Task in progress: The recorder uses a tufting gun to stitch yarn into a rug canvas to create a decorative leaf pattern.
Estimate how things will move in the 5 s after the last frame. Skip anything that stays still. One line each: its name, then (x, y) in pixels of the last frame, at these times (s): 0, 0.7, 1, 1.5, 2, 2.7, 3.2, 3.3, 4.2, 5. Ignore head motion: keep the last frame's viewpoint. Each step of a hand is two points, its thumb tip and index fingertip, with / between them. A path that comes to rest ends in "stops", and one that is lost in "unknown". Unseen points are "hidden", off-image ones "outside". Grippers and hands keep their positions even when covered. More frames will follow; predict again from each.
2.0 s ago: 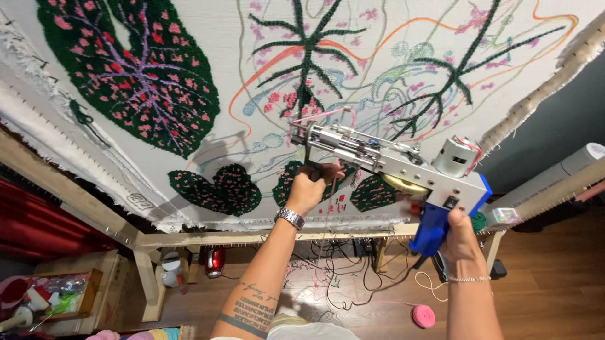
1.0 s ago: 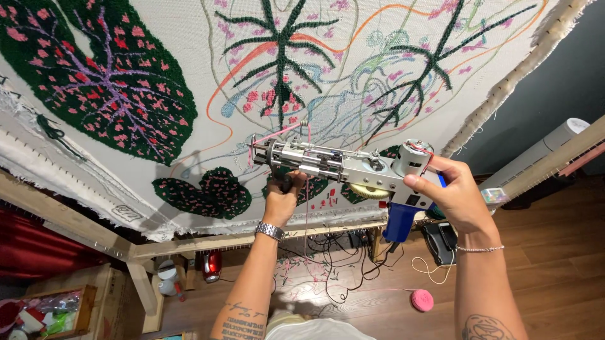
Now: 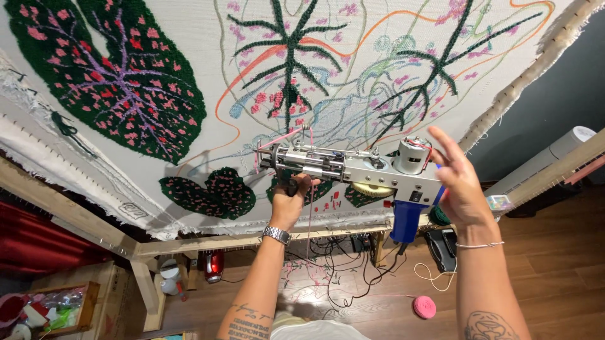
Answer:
silver and blue tufting gun: (367, 172) (378, 171) (380, 171) (374, 168) (374, 164) (387, 165) (399, 153) (399, 150) (385, 140) (374, 140)
left hand: (308, 178)/(311, 180) (316, 183)/(320, 179) (316, 183)/(320, 178) (314, 183)/(317, 176) (312, 181)/(315, 176) (326, 187)/(323, 186) (337, 154)/(332, 148) (339, 149)/(332, 145) (336, 142)/(332, 139) (334, 135)/(328, 127)
right hand: (440, 172)/(428, 130) (405, 202)/(399, 201) (404, 201)/(403, 201) (399, 199)/(395, 195) (400, 196)/(390, 194) (414, 208)/(400, 203) (402, 195)/(403, 188) (400, 193)/(402, 187) (389, 184)/(393, 176) (371, 185)/(377, 179)

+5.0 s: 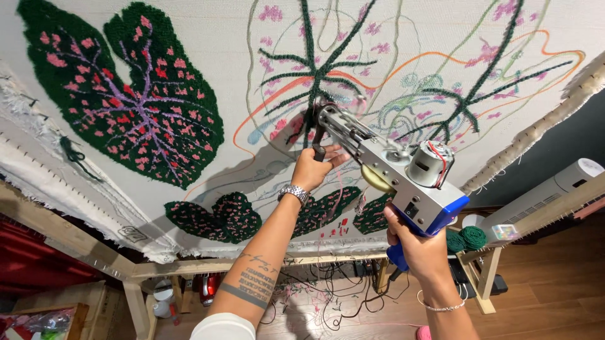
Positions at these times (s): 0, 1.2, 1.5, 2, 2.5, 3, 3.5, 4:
silver and blue tufting gun: (389, 166) (432, 182) (425, 182) (424, 181) (424, 183) (422, 179) (412, 175) (402, 168)
left hand: (346, 158)/(339, 148) (365, 167)/(368, 164) (360, 179)/(364, 175) (359, 177)/(364, 171) (358, 179)/(363, 173) (358, 173)/(363, 172) (355, 174)/(355, 173) (352, 168)/(353, 163)
right hand: (388, 214)/(394, 207) (433, 234)/(426, 216) (431, 237)/(422, 229) (432, 236)/(421, 221) (433, 238)/(423, 223) (430, 232)/(420, 217) (419, 229)/(411, 216) (409, 222)/(406, 209)

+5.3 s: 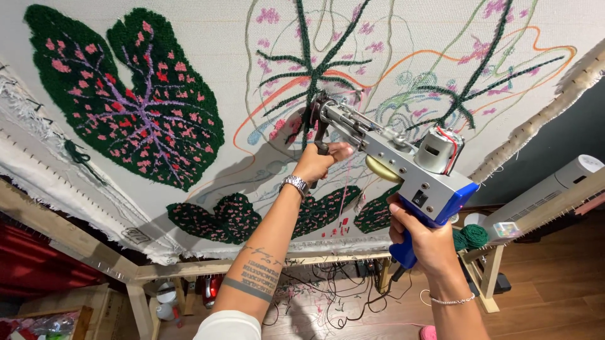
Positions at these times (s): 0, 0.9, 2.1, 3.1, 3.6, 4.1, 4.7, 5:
silver and blue tufting gun: (393, 158) (430, 178) (426, 183) (410, 175) (399, 171) (377, 170) (392, 169) (417, 177)
left hand: (350, 152)/(348, 151) (370, 158)/(376, 161) (331, 168)/(347, 156) (359, 180)/(356, 179) (358, 170)/(356, 166) (345, 159)/(336, 158) (355, 161)/(350, 153) (364, 172)/(369, 164)
right hand: (394, 209)/(393, 200) (442, 231)/(441, 219) (438, 240)/(435, 229) (422, 227)/(414, 207) (410, 223)/(407, 204) (388, 221)/(387, 208) (406, 219)/(406, 205) (432, 232)/(430, 221)

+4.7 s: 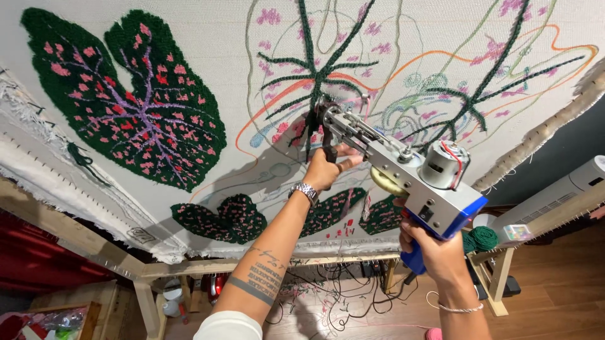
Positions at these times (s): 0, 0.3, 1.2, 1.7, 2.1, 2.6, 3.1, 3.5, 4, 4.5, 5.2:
silver and blue tufting gun: (395, 169) (421, 178) (442, 191) (435, 194) stops
left hand: (357, 160)/(352, 151) (366, 171)/(371, 164) (371, 183)/(376, 175) (364, 188)/(371, 177) (362, 188)/(370, 177) (363, 186)/(368, 177) (356, 189)/(367, 179) (366, 182)/(370, 182) (361, 186)/(368, 182) (360, 187)/(368, 178) (351, 192)/(365, 179)
right hand: (407, 222)/(408, 208) (434, 236)/(432, 224) (457, 248)/(447, 227) (453, 253)/(448, 239) (453, 253)/(445, 234) (453, 254)/(444, 230) (451, 253)/(443, 232) (449, 251)/(437, 236) (452, 250)/(450, 236) (451, 252)/(439, 232) (451, 252)/(445, 232)

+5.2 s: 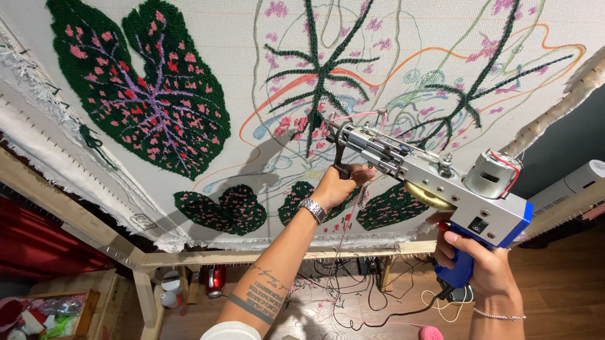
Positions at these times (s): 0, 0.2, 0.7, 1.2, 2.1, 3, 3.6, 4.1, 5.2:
silver and blue tufting gun: (435, 182) (436, 182) (424, 176) (419, 171) (419, 169) (401, 163) (416, 176) (415, 175) (399, 155)
left hand: (354, 183)/(368, 170) (354, 182)/(368, 169) (366, 173)/(368, 171) (364, 170)/(363, 167) (366, 169)/(366, 163) (360, 158)/(357, 157) (367, 171)/(366, 168) (364, 168)/(365, 166) (358, 149)/(351, 149)
right hand: (451, 236)/(445, 217) (450, 236)/(437, 213) (437, 229)/(428, 214) (432, 222)/(422, 207) (432, 221)/(420, 206) (410, 215)/(403, 201) (428, 228)/(417, 210) (426, 227)/(416, 207) (409, 207)/(404, 193)

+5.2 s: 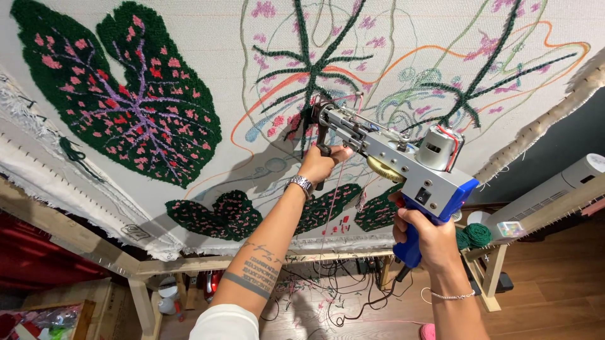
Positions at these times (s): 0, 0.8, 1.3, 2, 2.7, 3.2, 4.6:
silver and blue tufting gun: (392, 159) (400, 160) (415, 165) (449, 173) (453, 184) (431, 193) (428, 215)
left hand: (351, 152)/(345, 152) (353, 152)/(351, 148) (368, 161)/(362, 160) (378, 152)/(380, 151) (327, 148)/(331, 154) (352, 194)/(365, 177) (349, 216)/(354, 205)
right hand: (402, 211)/(397, 197) (408, 213)/(407, 197) (431, 223)/(421, 201) (470, 238)/(463, 205) (474, 252)/(465, 229) (460, 253)/(437, 224) (453, 254)/(435, 252)

